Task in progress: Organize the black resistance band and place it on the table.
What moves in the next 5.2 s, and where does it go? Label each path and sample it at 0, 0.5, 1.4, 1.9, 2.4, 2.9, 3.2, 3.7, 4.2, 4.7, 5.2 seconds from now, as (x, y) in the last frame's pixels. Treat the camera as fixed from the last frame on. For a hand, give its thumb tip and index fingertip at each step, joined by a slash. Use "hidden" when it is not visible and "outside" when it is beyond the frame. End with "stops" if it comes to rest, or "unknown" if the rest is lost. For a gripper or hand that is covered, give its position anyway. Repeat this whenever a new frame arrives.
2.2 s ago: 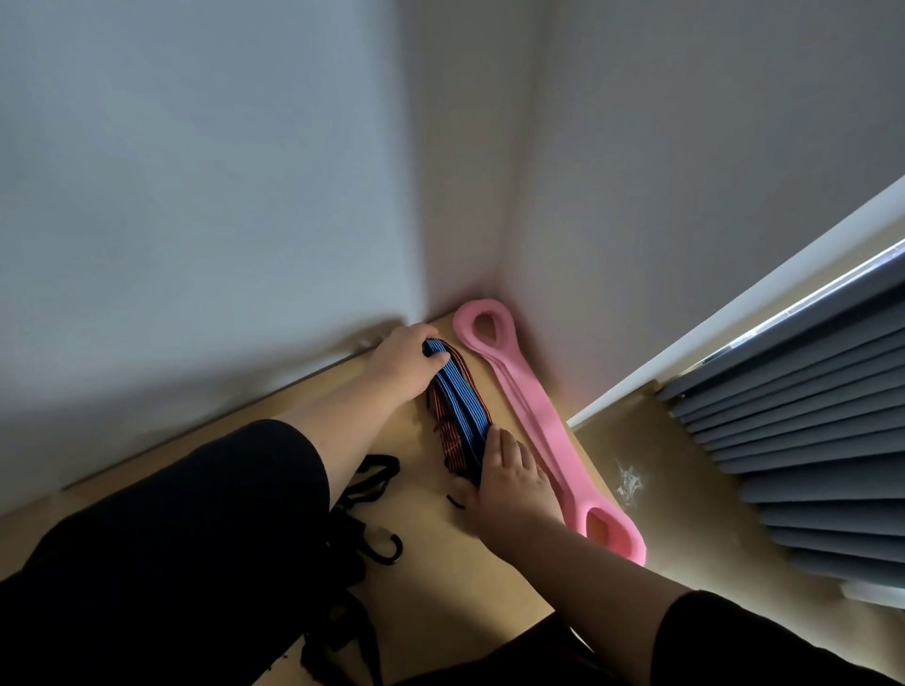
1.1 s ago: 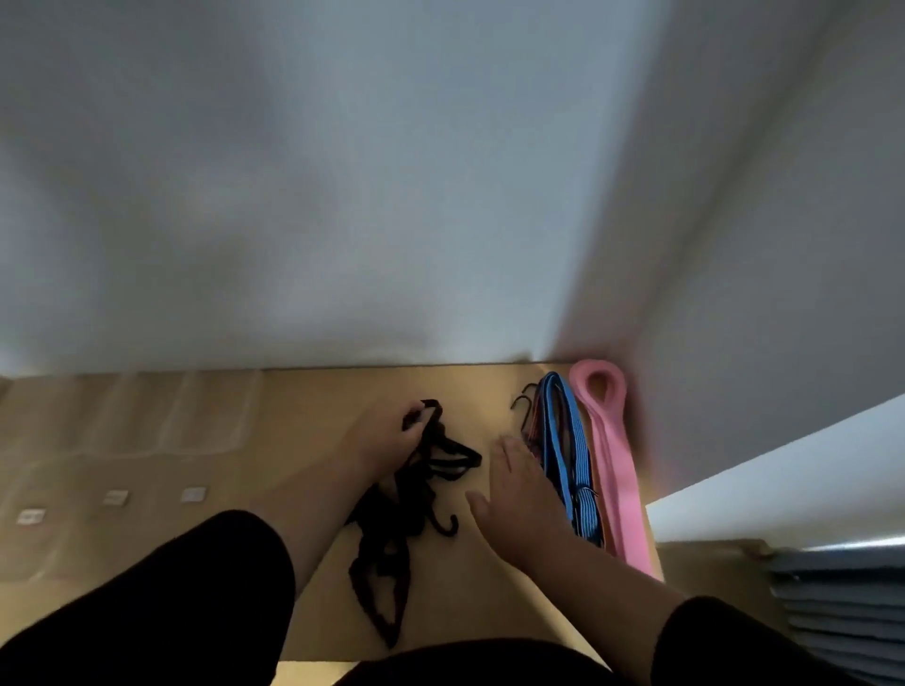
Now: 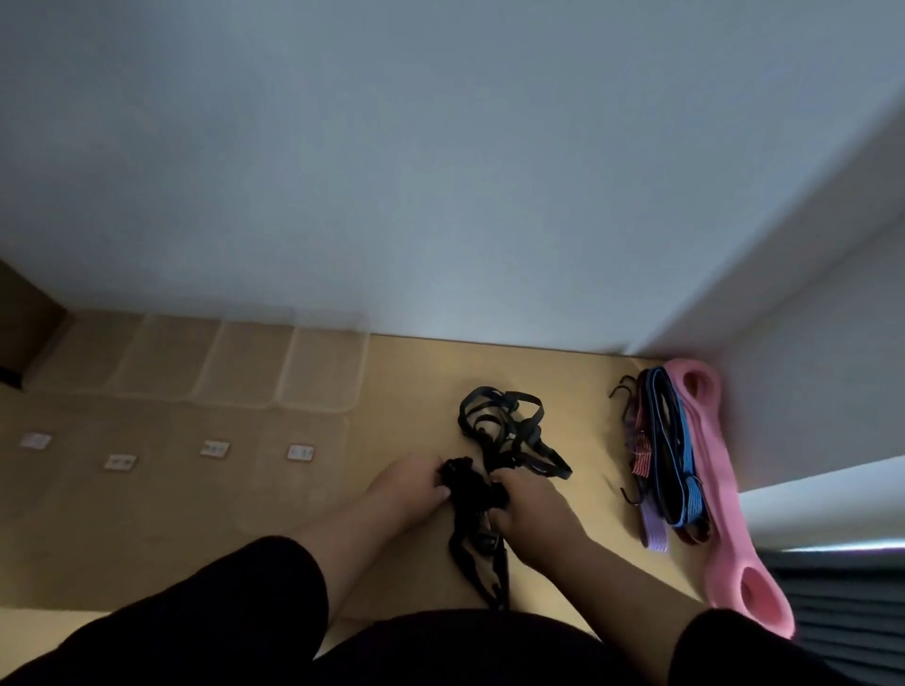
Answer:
black resistance band with hooks: (509, 429) (477, 429) (546, 345) (563, 358) (578, 308) (698, 342) (659, 346) (616, 359) (611, 357) (633, 393) (580, 434)
black resistance band with hooks: (475, 521) (420, 524) (414, 488) stops
left hand: (445, 485)/(441, 472) (404, 471)/(402, 418) (512, 343)/(503, 340) (492, 340)/(476, 345) (532, 273)/(569, 283) (785, 247)/(867, 246) (764, 206)/(833, 183) (568, 182)/(614, 196) (562, 201)/(609, 197) (614, 255)/(644, 245) (554, 330)/(565, 335)
right hand: (488, 510)/(489, 475) (475, 480)/(474, 468) (605, 407)/(617, 403) (632, 406)/(649, 418) (678, 440)/(703, 455) (621, 475)/(655, 387) (579, 470)/(571, 431) (603, 517)/(625, 515) (594, 518)/(607, 470) (624, 528)/(636, 531) (586, 539)/(594, 532)

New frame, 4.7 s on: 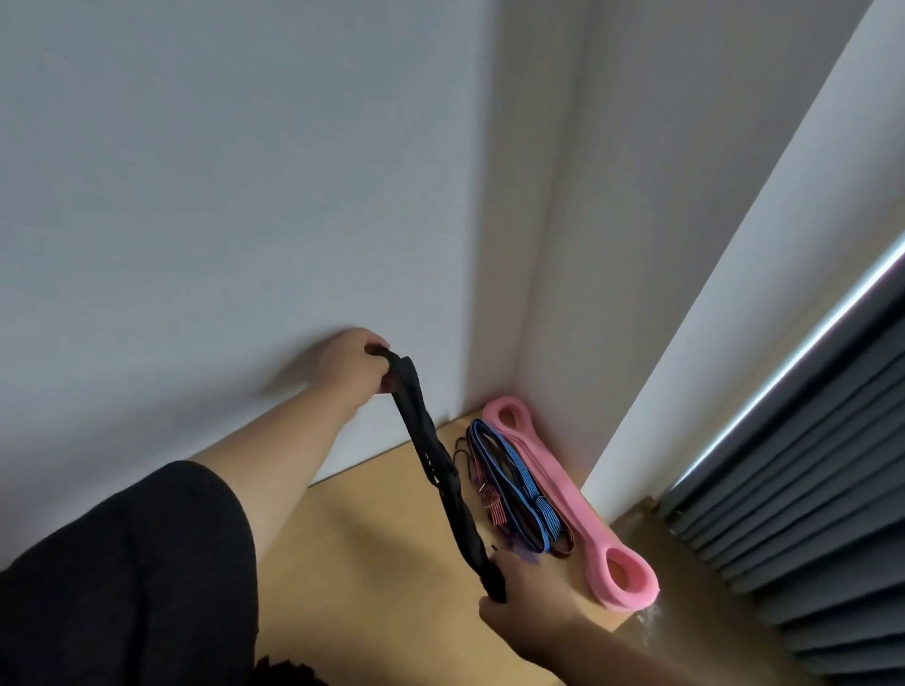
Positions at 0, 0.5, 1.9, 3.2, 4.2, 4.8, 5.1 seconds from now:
black resistance band with hooks: (440, 470) (433, 525) (446, 552) stops
black resistance band with hooks: (286, 673) (286, 673) outside (313, 577) (531, 566) (694, 647) (670, 682)
left hand: (367, 369)/(386, 351) (370, 441)/(382, 439) outside/(298, 653) (359, 633)/(358, 604) (460, 544)/(466, 536) (630, 576)/(654, 552) (560, 546)/(583, 555)
right hand: (487, 596)/(494, 593) (479, 620)/(488, 606) outside/(373, 664) (345, 536)/(341, 538) (566, 600)/(575, 590) outside/(592, 618) outside

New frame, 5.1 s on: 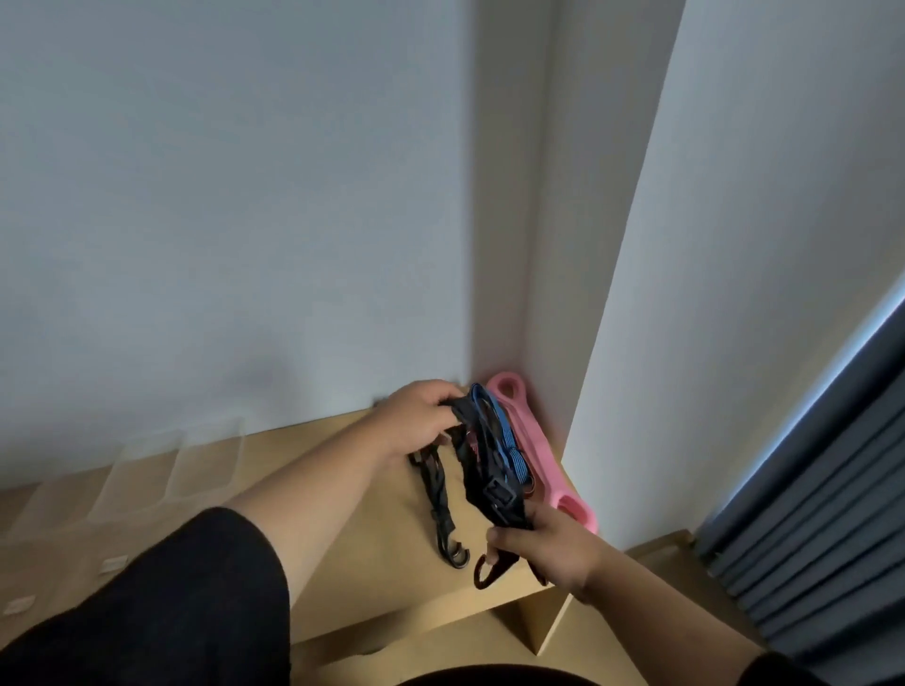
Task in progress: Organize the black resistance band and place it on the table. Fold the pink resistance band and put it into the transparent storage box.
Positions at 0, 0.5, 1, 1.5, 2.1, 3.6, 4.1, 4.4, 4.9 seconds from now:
black resistance band with hooks: (486, 474) (431, 452) (419, 437) (424, 450) (429, 453) (430, 446) stops
left hand: (464, 418)/(472, 419) (396, 408)/(400, 398) (388, 396)/(395, 389) (389, 413)/(400, 407) (397, 422)/(389, 415) (212, 560)/(209, 542) (97, 572)/(118, 550) (124, 537)/(134, 540) (159, 528)/(165, 536)
right hand: (484, 533)/(487, 549) (444, 512)/(451, 507) (427, 484)/(436, 454) (430, 486)/(441, 481) (422, 494)/(460, 471) (289, 543)/(313, 487) (176, 551)/(213, 502) (194, 531)/(236, 499) (226, 490)/(238, 496)

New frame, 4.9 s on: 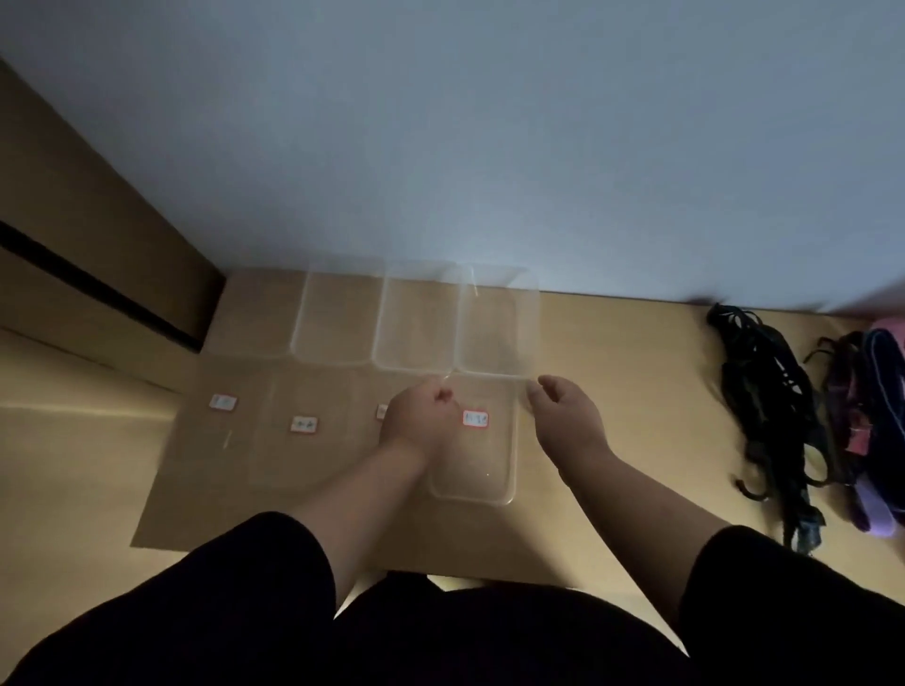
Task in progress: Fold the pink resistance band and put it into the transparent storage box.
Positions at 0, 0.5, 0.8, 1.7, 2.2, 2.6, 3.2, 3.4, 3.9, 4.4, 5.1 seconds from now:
transparent storage box: (498, 322) (500, 322) (549, 324) (649, 443) stops
pink resistance band: (891, 327) (891, 327) (891, 327) (891, 327) (891, 327) (891, 327) (891, 327) (891, 327) outside outside outside
left hand: (447, 400)/(449, 408) (466, 370)/(471, 390) (512, 370)/(510, 385) (617, 488)/(611, 490) (605, 472)/(591, 487) (733, 504)/(722, 524) outside outside outside outside outside
right hand: (533, 385)/(531, 387) (540, 362)/(538, 373) (589, 372)/(583, 383) (708, 502)/(706, 516) (719, 509)/(709, 519) (798, 542)/(782, 547) outside outside outside outside outside

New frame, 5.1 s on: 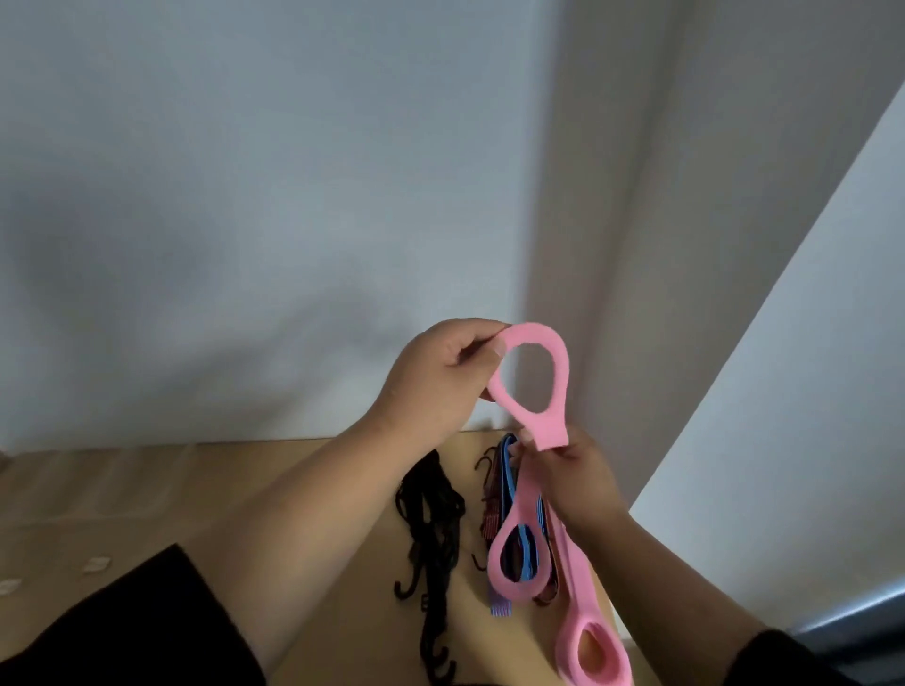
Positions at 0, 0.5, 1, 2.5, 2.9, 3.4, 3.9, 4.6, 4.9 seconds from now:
pink resistance band: (542, 446) (424, 476) (330, 474) (262, 494) (266, 469) (271, 469) (270, 470) (267, 487) (267, 485)
left hand: (502, 341)/(526, 335) (349, 419)/(360, 404) (258, 435)/(254, 432) (208, 423)/(208, 415) (232, 441)/(233, 451) (192, 457)/(233, 458) (202, 513)/(199, 501) (187, 491)/(176, 448) (177, 458)/(192, 442)
right hand: (523, 443)/(515, 445) (413, 456)/(406, 461) (293, 463)/(259, 410) (166, 531)/(168, 505) (141, 513)/(210, 430) (192, 449)/(191, 443) (197, 429)/(184, 401) (221, 453)/(222, 472) (221, 478)/(212, 495)

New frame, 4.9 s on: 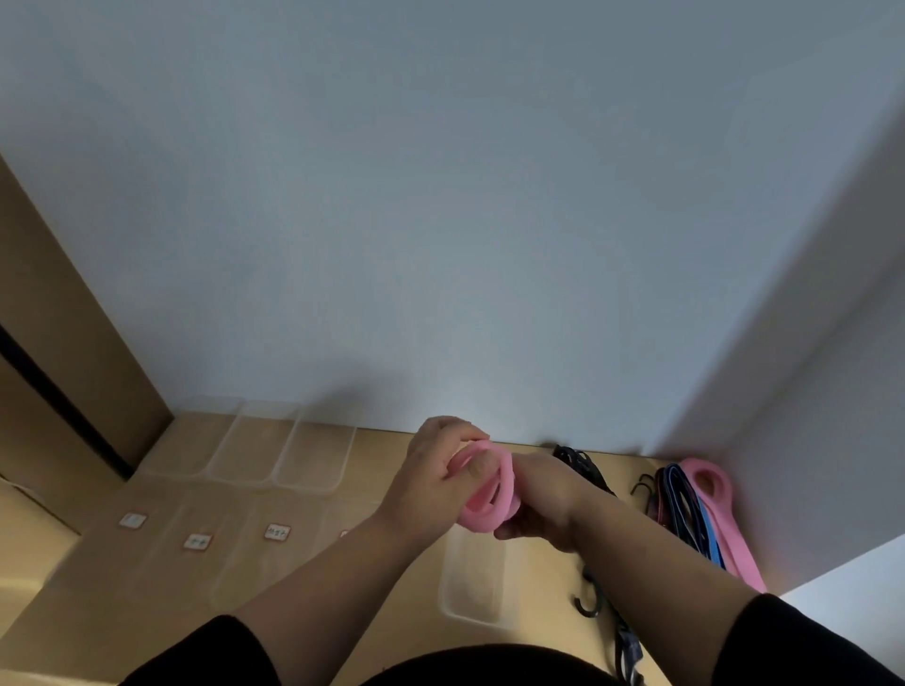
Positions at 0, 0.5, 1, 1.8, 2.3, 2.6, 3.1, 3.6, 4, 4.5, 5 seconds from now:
pink resistance band: (486, 485) (484, 471) (488, 460) (479, 496) (467, 502) (473, 497) (467, 523) (473, 528) (485, 526) (480, 535) (470, 534)
left hand: (490, 454)/(492, 440) (487, 431)/(489, 436) (486, 447)/(472, 424) (443, 495)/(440, 492) (450, 504)/(456, 491) (451, 490)/(462, 501) (455, 528)/(469, 513) (456, 535)/(463, 527) (463, 525)/(469, 535) (470, 518)/(458, 535) (464, 524)/(455, 521)
right hand: (485, 476)/(468, 490) (503, 415)/(457, 451) (489, 462)/(478, 446) (482, 496)/(465, 485) (475, 488)/(457, 487) (468, 479)/(473, 464) (477, 512)/(472, 503) (496, 507)/(490, 495) (496, 515)/(495, 499) (489, 521)/(487, 508) (477, 542)/(466, 536)

